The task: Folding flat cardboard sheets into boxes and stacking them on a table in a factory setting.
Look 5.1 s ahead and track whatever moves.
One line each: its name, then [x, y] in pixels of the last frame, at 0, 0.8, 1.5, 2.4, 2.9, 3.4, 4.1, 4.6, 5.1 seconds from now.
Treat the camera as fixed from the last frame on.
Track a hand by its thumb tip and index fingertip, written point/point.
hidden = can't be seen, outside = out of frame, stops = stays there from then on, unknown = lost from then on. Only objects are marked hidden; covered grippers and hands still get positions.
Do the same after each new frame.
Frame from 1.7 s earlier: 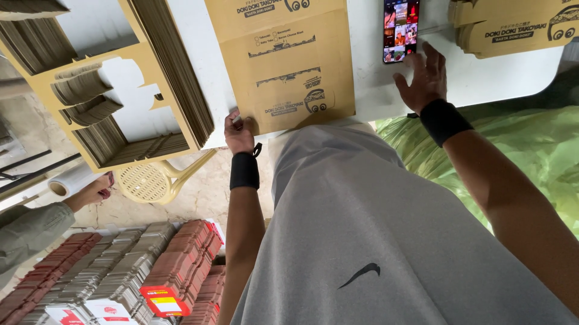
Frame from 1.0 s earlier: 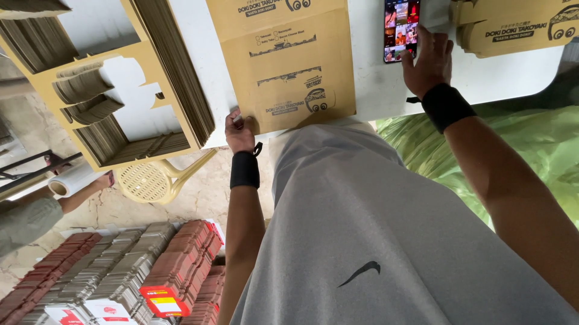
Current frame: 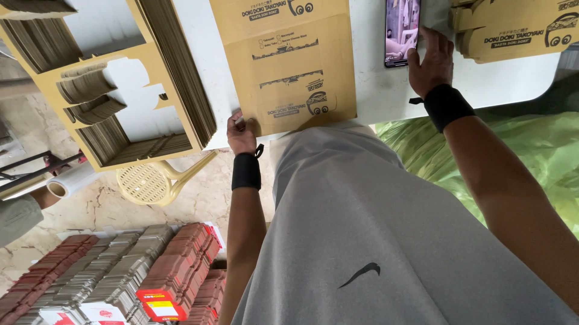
right hand: [412, 50]/[421, 28] [412, 51]/[420, 29] [394, 59]/[416, 31] [417, 49]/[420, 26] [413, 52]/[408, 39] [402, 46]/[404, 28] [403, 53]/[419, 30] [395, 60]/[421, 30] [413, 53]/[418, 28]

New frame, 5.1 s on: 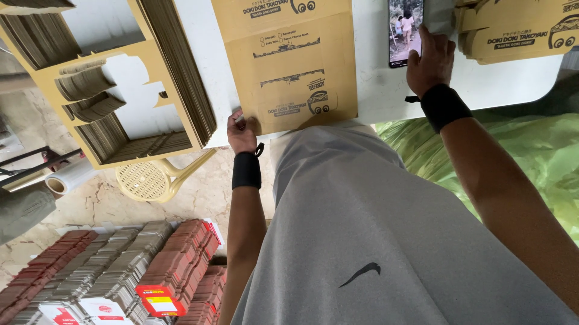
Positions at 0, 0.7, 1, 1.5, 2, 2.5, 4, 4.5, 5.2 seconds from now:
printed brown cardboard sheets: [287, 47] [287, 46] [287, 46] [287, 46] [287, 46] [287, 46] [287, 44] [289, 43] [280, 30]
left hand: [251, 119]/[243, 112] [250, 118]/[243, 111] [250, 118]/[243, 111] [251, 118]/[243, 111] [251, 118]/[243, 111] [250, 118]/[243, 111] [250, 117]/[242, 110] [248, 112]/[240, 108] [240, 95]/[240, 92]
right hand: [416, 52]/[422, 26] [411, 48]/[414, 35] [410, 45]/[421, 29] [410, 50]/[417, 33] [410, 51]/[415, 41] [410, 49]/[423, 26] [410, 48]/[413, 36] [386, 75]/[396, 54] [368, 77]/[368, 81]

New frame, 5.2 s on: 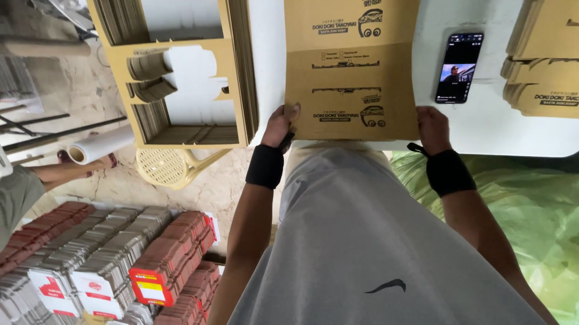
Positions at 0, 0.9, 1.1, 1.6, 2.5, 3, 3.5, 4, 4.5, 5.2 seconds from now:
printed brown cardboard sheets: [349, 50] outside outside [355, 0] [347, 62] [350, 71] [349, 68] [343, 53] [342, 46] [341, 59]
left hand: [305, 103]/[300, 99] outside outside [260, 31]/[264, 29] [299, 124]/[287, 105] [297, 123]/[292, 118] [299, 121]/[291, 118] [300, 122]/[289, 118] [304, 116]/[291, 116] [312, 118]/[292, 120]
right hand: [419, 107]/[416, 110] outside outside [463, 12]/[456, 4] [372, 145]/[395, 98] [313, 125]/[320, 136] [305, 123]/[320, 128] [311, 123]/[317, 130] [304, 119]/[315, 128] [316, 129]/[319, 136]

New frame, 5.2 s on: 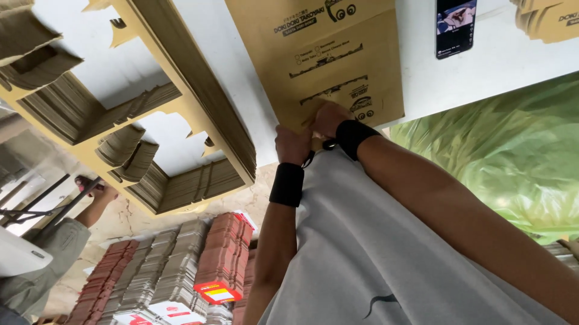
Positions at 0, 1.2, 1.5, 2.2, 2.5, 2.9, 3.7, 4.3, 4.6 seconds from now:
printed brown cardboard sheets: [318, 45] [319, 28] [317, 22] [310, 12] [306, 12] [308, 11] [322, 33] [316, 25] [309, 15]
left hand: [311, 127]/[290, 132] [281, 90]/[274, 99] [277, 86]/[266, 97] [278, 82]/[271, 91] [277, 86]/[269, 92] [285, 109]/[275, 106] [290, 105]/[280, 112] [292, 107]/[280, 108] [297, 105]/[284, 107]
right hand: [317, 127]/[323, 133] [304, 100]/[316, 112] [293, 101]/[302, 108] [297, 93]/[301, 99] [302, 94]/[308, 102] [292, 93]/[295, 103] [288, 116]/[315, 124] [295, 110]/[310, 120] [304, 110]/[312, 119]

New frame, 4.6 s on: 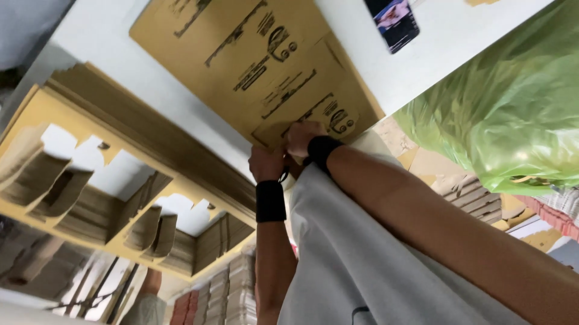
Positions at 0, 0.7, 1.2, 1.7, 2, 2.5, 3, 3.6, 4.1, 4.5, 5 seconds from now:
printed brown cardboard sheets: [261, 68] [262, 68] [286, 87] [281, 85] [284, 88] [285, 89] [277, 83] [275, 80] [278, 79] stops
left hand: [278, 147]/[269, 151] [282, 144]/[270, 147] [290, 130]/[274, 129] [296, 159]/[273, 159] [300, 156]/[274, 159] [302, 169]/[277, 160] [352, 81]/[289, 70] [347, 78]/[287, 71] [363, 92]/[301, 73] [358, 92]/[297, 74] [362, 88]/[299, 74]
right hand: [288, 144]/[298, 150] [289, 141]/[295, 149] [293, 178]/[303, 180] [294, 153]/[305, 150] [286, 144]/[299, 150] [379, 74]/[370, 87] [361, 91]/[385, 98] [370, 87]/[370, 85] [371, 85]/[374, 88] [369, 85]/[372, 90] [368, 80]/[363, 77]

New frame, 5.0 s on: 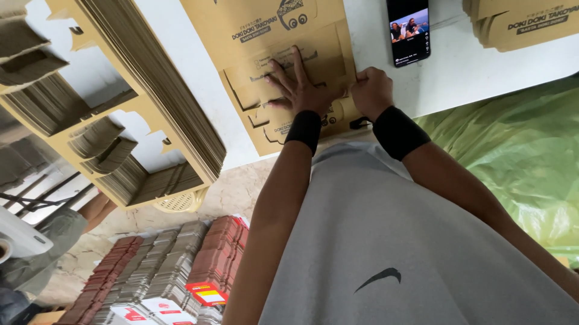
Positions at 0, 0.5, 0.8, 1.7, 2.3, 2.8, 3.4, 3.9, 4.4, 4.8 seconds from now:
left hand: [348, 88]/[292, 49] [339, 89]/[290, 47] [345, 90]/[291, 47] [337, 108]/[301, 53] [329, 105]/[299, 53] [316, 109]/[302, 52] [319, 106]/[303, 53] [313, 99]/[288, 51] [332, 79]/[289, 41] [335, 76]/[289, 42]
right hand: [358, 85]/[355, 81] [349, 85]/[350, 88] [347, 85]/[351, 97] [350, 110]/[363, 120] [343, 98]/[335, 95] [327, 99]/[332, 106] [325, 93]/[328, 104] [337, 73]/[351, 88] [329, 79]/[345, 87] [330, 77]/[346, 84]

